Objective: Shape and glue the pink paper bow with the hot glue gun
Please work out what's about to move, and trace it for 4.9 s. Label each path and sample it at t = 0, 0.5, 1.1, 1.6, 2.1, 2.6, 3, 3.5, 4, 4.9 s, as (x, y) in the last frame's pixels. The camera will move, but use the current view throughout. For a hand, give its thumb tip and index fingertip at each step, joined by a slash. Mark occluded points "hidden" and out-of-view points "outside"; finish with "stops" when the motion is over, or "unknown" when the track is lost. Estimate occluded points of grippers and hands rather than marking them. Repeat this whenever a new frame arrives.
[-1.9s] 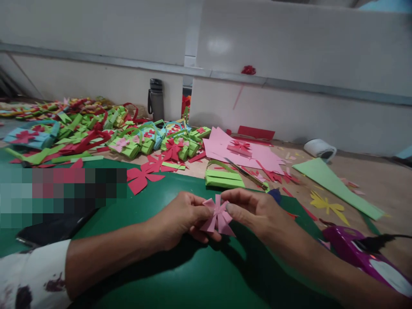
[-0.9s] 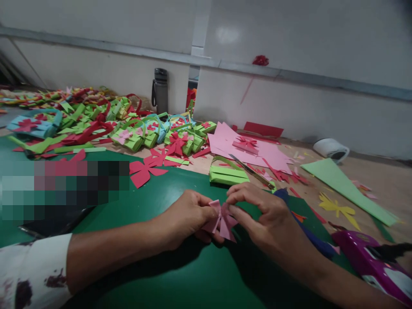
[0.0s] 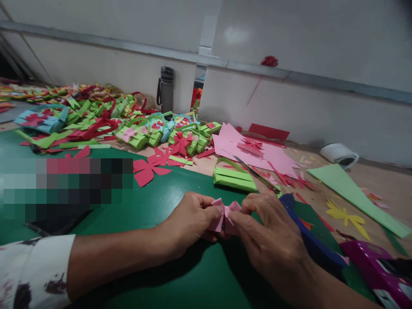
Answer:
pink paper bow: (225, 215) (224, 215) (224, 214) (226, 216) (226, 221) (229, 219) (226, 219) (226, 221) (227, 224) (230, 218)
left hand: (232, 204)/(233, 227) (233, 209)/(227, 224) (232, 212)/(229, 226) (233, 218)/(228, 224) (236, 223)/(232, 232) (236, 230)/(231, 211) (233, 221)/(224, 201) (233, 223)/(227, 202) (233, 221)/(223, 223) (239, 214)/(230, 219)
right hand: (239, 215)/(234, 226) (241, 217)/(227, 216) (242, 219)/(224, 214) (243, 216)/(231, 214) (234, 212)/(234, 222) (235, 210)/(240, 222) (233, 202)/(233, 218) (231, 212)/(228, 191) (234, 214)/(227, 191) (233, 211)/(230, 185)

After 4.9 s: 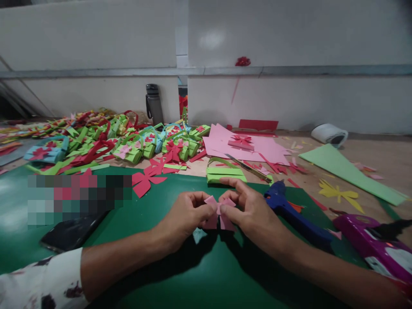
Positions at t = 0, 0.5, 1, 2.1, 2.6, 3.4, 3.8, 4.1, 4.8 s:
pink paper bow: (218, 212) (217, 206) (217, 207) (229, 194) (225, 191) (229, 201) (231, 202) stops
left hand: (223, 206)/(218, 212) (222, 209)/(216, 212) (224, 209)/(219, 210) (231, 193)/(227, 196) (227, 189)/(223, 192) (236, 202)/(233, 207) (240, 206)/(234, 210) (244, 210)/(240, 208) (242, 203)/(236, 204)
right hand: (221, 204)/(217, 182) (224, 189)/(218, 183) (217, 212)/(215, 183) (248, 190)/(258, 213) (244, 194)/(251, 212) (238, 209)/(243, 221) (232, 215)/(236, 217) (235, 212)/(239, 219) (235, 210)/(239, 220)

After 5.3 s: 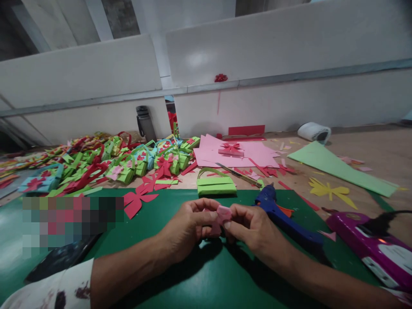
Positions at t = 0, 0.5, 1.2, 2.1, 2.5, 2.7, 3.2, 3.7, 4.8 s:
pink paper bow: (220, 217) (220, 215) (221, 217) (220, 219) (217, 221) (219, 222) (220, 225) (217, 220) (213, 209)
left hand: (223, 216)/(220, 209) (223, 206)/(216, 213) (218, 202)/(221, 217) (220, 214)/(216, 224) (220, 212)/(216, 226) (222, 214)/(217, 228) (227, 219)/(224, 231) (220, 214)/(215, 221) (218, 201)/(214, 212)
right hand: (223, 223)/(226, 231) (220, 219)/(227, 230) (219, 220)/(218, 227) (229, 203)/(231, 209) (226, 215)/(224, 224) (226, 216)/(225, 225) (228, 215)/(229, 226) (236, 194)/(241, 210) (225, 200)/(244, 218)

